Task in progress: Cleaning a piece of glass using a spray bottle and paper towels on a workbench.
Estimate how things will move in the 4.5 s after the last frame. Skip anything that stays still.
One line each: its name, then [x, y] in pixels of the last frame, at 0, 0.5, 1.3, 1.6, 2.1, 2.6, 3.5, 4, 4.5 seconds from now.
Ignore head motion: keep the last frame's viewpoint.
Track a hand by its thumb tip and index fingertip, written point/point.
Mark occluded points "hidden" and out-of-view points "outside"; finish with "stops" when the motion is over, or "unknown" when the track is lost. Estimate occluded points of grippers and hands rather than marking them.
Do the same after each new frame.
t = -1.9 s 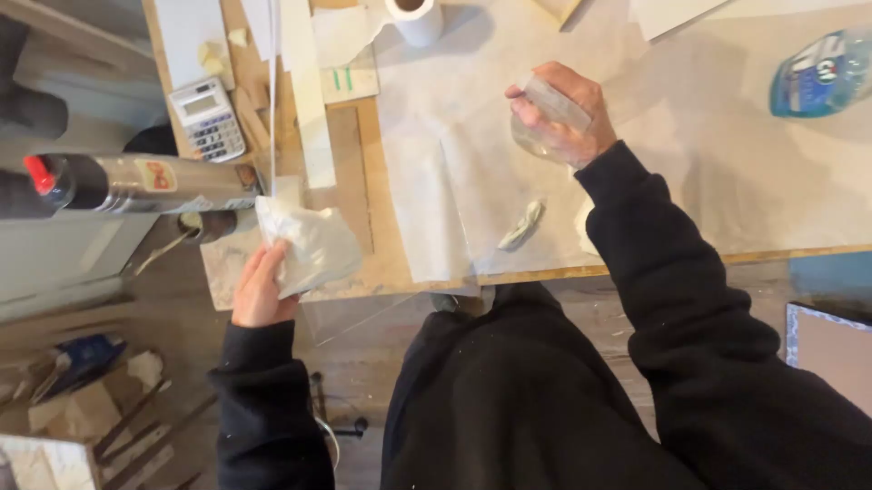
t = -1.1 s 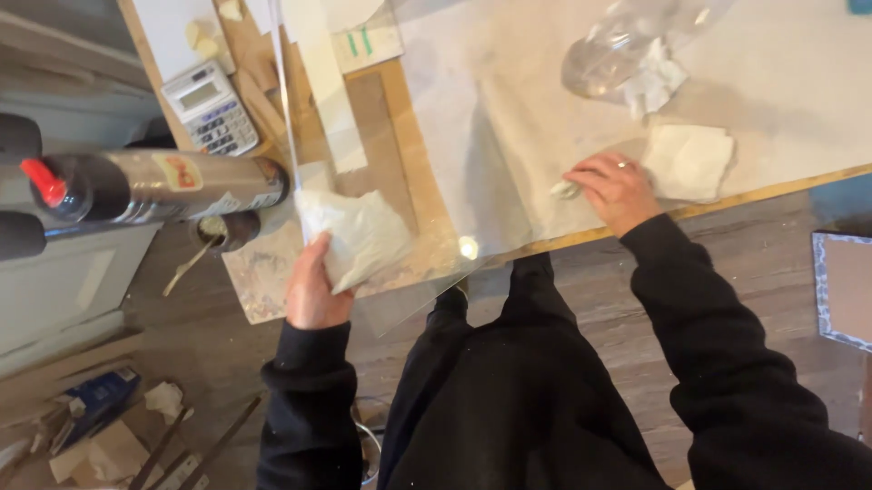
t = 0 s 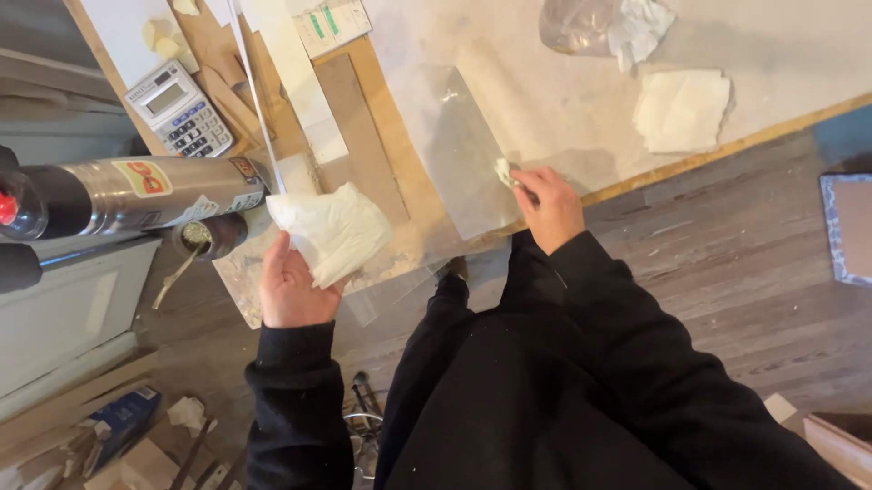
large white paper towel: [332, 231] [336, 228] [335, 222] [350, 228] [325, 247] [365, 232] [361, 236] [350, 238] [342, 234]
small rolled paper towel wad: [507, 173] [305, 336] [369, 220] [388, 171] [305, 219] [466, 98] [441, 108] [462, 188] [551, 153]
left hand: [276, 225]/[316, 205] [273, 228]/[315, 210] [328, 228]/[334, 206] [333, 236]/[332, 216] [339, 244]/[336, 229] [350, 245]/[347, 230] [350, 246]/[346, 232] [337, 248]/[334, 228] [327, 247]/[324, 225]
right hand: [517, 188]/[511, 175] [331, 346]/[308, 339] [380, 236]/[360, 213] [410, 192]/[402, 170] [316, 223]/[288, 204] [465, 96]/[462, 71] [436, 113]/[434, 87] [479, 189]/[473, 160] [556, 163]/[559, 140]

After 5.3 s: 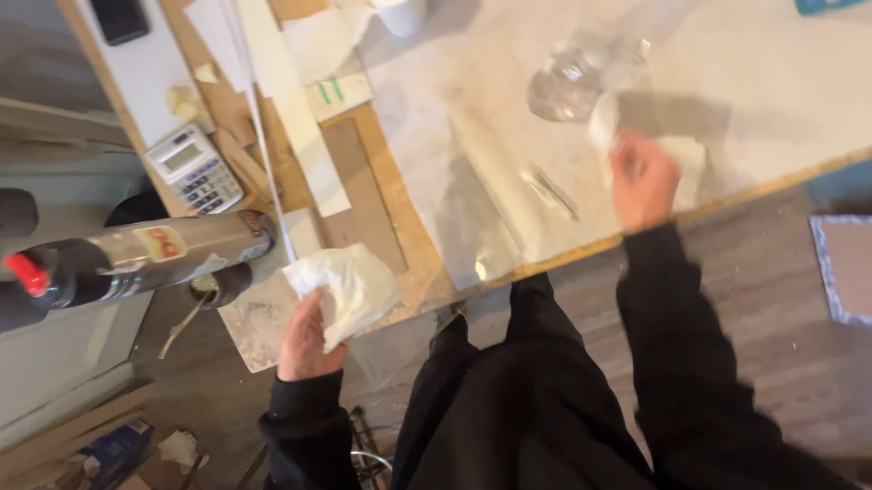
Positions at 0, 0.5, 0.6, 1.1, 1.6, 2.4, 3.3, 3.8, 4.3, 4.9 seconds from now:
clear glass pane: [406, 256] [389, 248] [390, 244] [389, 249] [401, 242] [403, 247] [394, 251] [398, 247] [394, 253] [401, 251]
crumpled white paper towel: [606, 122] [447, 139] [398, 155] [449, 152] [134, 332] [341, 249] [493, 204] [403, 347] [496, 213] [376, 324]
left hand: [312, 289]/[327, 278] [296, 292]/[327, 273] [288, 289]/[326, 266] [274, 294]/[323, 269] [279, 289]/[329, 265] [264, 290]/[319, 263] [252, 292]/[316, 264] [252, 293]/[318, 265] [246, 296]/[317, 263] [252, 292]/[324, 263]
right hand: [614, 153]/[617, 145] [456, 163]/[442, 144] [413, 186]/[395, 166] [467, 178]/[451, 146] [222, 335]/[154, 332] [382, 257]/[362, 235] [497, 228]/[493, 205] [420, 338]/[406, 323] [507, 235]/[500, 218] [403, 336]/[392, 325]

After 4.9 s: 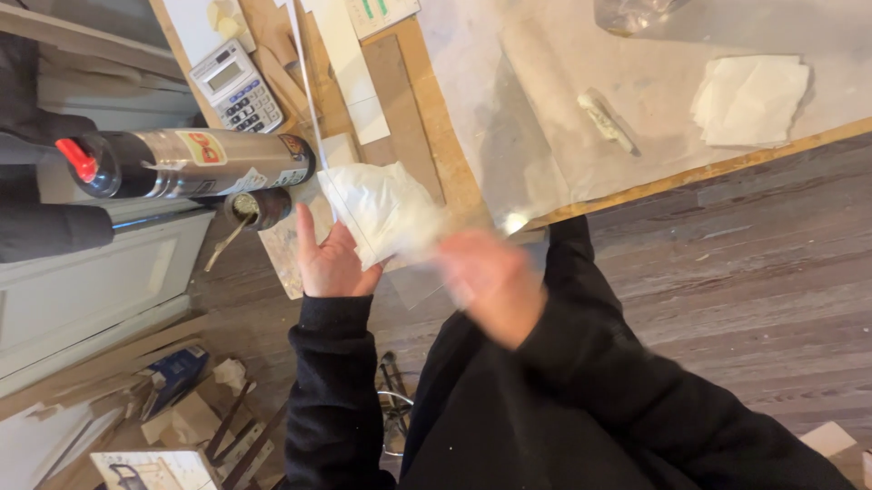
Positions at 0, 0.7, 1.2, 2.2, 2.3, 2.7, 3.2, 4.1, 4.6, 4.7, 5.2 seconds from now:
clear glass pane: [447, 181] [434, 180] [433, 183] [437, 182] [438, 177] [442, 182] [446, 181] [438, 190] [429, 182] [421, 185] [447, 178]
large white paper towel: [377, 208] [379, 205] [379, 210] [381, 213] [370, 187] [382, 215] [376, 221] [377, 220] [381, 219] [382, 217] [417, 206]
crumpled white paper towel: [420, 245] [442, 263] [541, 142] [227, 313] [308, 209] [400, 89] [553, 66] [565, 34] stops
folded white paper towel: [749, 99] [749, 99] [749, 99] [749, 99] [749, 99] [749, 99] [749, 99] [728, 82] [502, 78] [499, 72] [267, 162]
left hand: [297, 211]/[367, 189] [294, 205]/[367, 180] [297, 213]/[364, 185] [295, 217]/[359, 197] [293, 225]/[349, 202] [295, 218]/[363, 190] [288, 215]/[357, 192] [287, 221]/[355, 191] [291, 223]/[354, 197] [290, 219]/[359, 190] [298, 220]/[357, 199]
right hand: [446, 264]/[435, 251] [453, 269]/[437, 264] [551, 166]/[542, 144] [295, 310]/[254, 304] [357, 226]/[328, 208] [419, 123]/[410, 95] [561, 75]/[563, 49] [728, 113]/[724, 87] [508, 88]/[497, 59] [514, 89]/[501, 63] [293, 190]/[287, 158]

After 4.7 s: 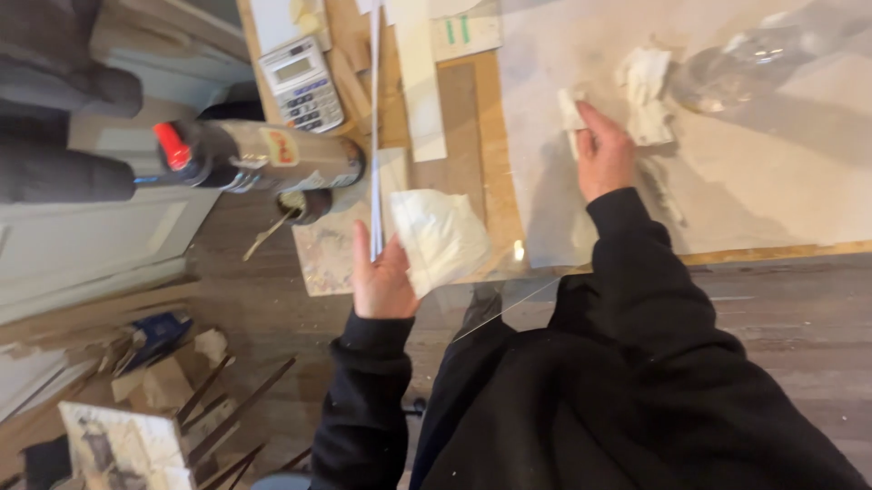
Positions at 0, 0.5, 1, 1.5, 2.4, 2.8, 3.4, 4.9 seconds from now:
clear glass pane: [484, 215] [506, 210] [493, 213] stops
large white paper towel: [439, 238] [471, 232] [433, 237] [424, 235] [425, 235] [420, 223] [429, 227] [432, 226]
folded white paper towel: [572, 117] [357, 173] [575, 133] [502, 147] [587, 178] [446, 294] [455, 304] [517, 253]
left hand: [353, 225]/[419, 207] [355, 225]/[412, 213] [351, 230]/[417, 211] [342, 220]/[411, 209] [341, 223]/[408, 210] [340, 227]/[403, 218] [344, 218]/[417, 201] [339, 214]/[422, 194]
right hand: [583, 136]/[576, 109] [372, 203]/[374, 172] [579, 147]/[573, 125] [525, 168]/[515, 137] [590, 202]/[584, 180] [458, 294]/[458, 262] [475, 289]/[459, 271] [524, 269]/[525, 264]

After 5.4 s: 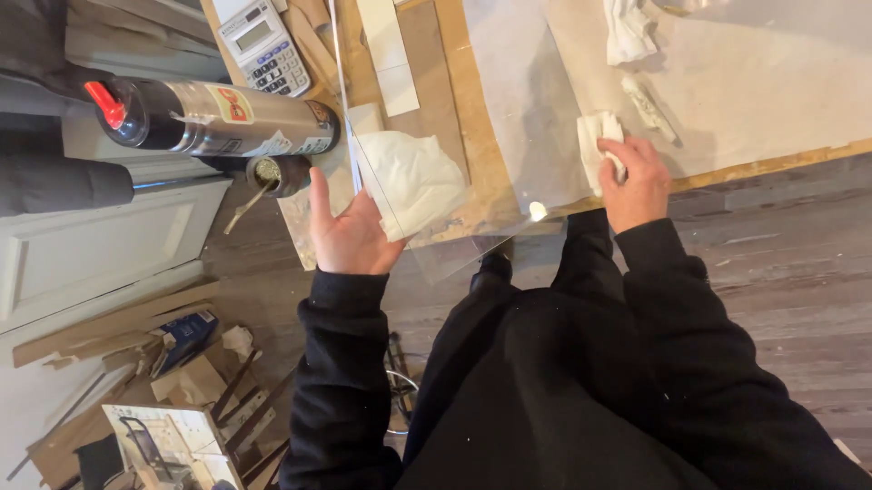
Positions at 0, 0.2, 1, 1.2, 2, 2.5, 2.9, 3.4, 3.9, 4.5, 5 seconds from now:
clear glass pane: [474, 157] [477, 156] [481, 162] [475, 165] [475, 160] [479, 166] [455, 166] [465, 170] [473, 158] [589, 141] [540, 144]
clear spray bottle: [688, 5] [688, 5] [688, 5] [688, 5] [688, 5] [688, 5] [688, 5] [688, 5] [688, 5] [688, 5] outside
large white paper towel: [410, 180] [413, 179] [412, 183] [409, 186] [411, 187] [404, 191] [388, 199] [400, 209] [340, 173] [532, 125] [502, 146]
folded white paper towel: [599, 147] [539, 171] [360, 323] [500, 219] [551, 161] [353, 332] [646, 110] [834, 86] [858, 49] stops
left hand: [309, 174]/[399, 148] [311, 175]/[403, 150] [308, 185]/[395, 154] [310, 183]/[396, 152] [311, 182]/[397, 152] [309, 189]/[400, 167] [320, 204]/[381, 175] [381, 218]/[368, 193] [342, 198]/[315, 155] [505, 174]/[570, 156] [463, 203]/[496, 173]
right hand: [608, 162]/[600, 147] [541, 186]/[541, 183] [390, 327]/[380, 320] [522, 233]/[522, 220] [561, 162]/[563, 165] [393, 342]/[370, 330] [658, 132]/[664, 85] [847, 96]/[859, 60] outside [817, 73]/[858, 11] outside

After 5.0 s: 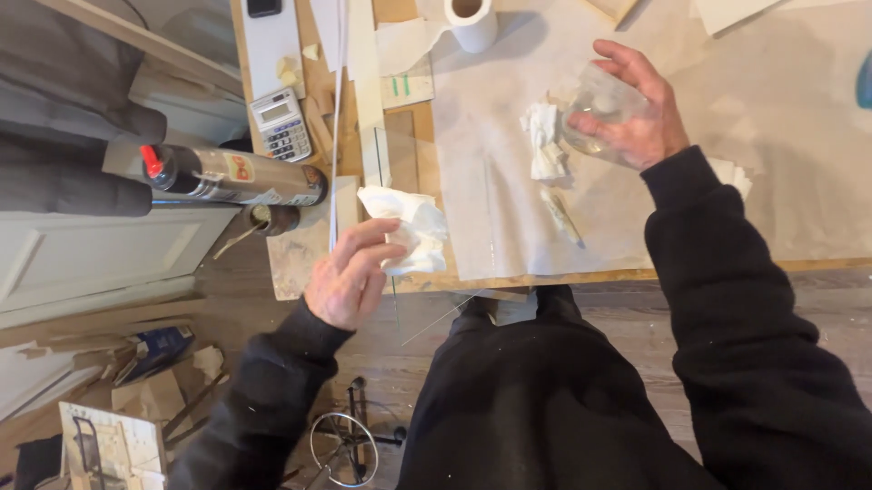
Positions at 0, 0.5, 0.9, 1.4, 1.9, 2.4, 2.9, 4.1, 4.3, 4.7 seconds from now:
clear glass pane: [436, 231] [410, 236] [417, 238] [414, 238] [409, 233] [406, 233] [393, 234] [396, 222] [394, 222] [386, 233]
clear spray bottle: [602, 114] [604, 146] [554, 242] [537, 286] [604, 310] [669, 335] [641, 187] [593, 197] stops
large white paper towel: [409, 229] [324, 225] [335, 242] [359, 254] [349, 257] [348, 246] [348, 250] [341, 246] [339, 242] [330, 244]
small rolled paper towel wad: [561, 216] [561, 216] [561, 216] [561, 216] [561, 216] [561, 216] [561, 216] [492, 214] [491, 262] [237, 318]
left hand: [379, 263]/[399, 246] [322, 242]/[297, 205] [328, 259]/[323, 236] [336, 248]/[331, 248] [323, 239]/[335, 243] [314, 246]/[347, 225] [309, 246]/[345, 230] [302, 242]/[334, 230] stops
right hand: [572, 129]/[596, 49] [555, 142]/[574, 123] [508, 239]/[511, 236] [499, 290]/[508, 286] [566, 316]/[570, 312] [672, 306]/[667, 289] [660, 154]/[665, 147] [495, 217]/[494, 204] [491, 266]/[496, 253] [262, 334]/[244, 313]

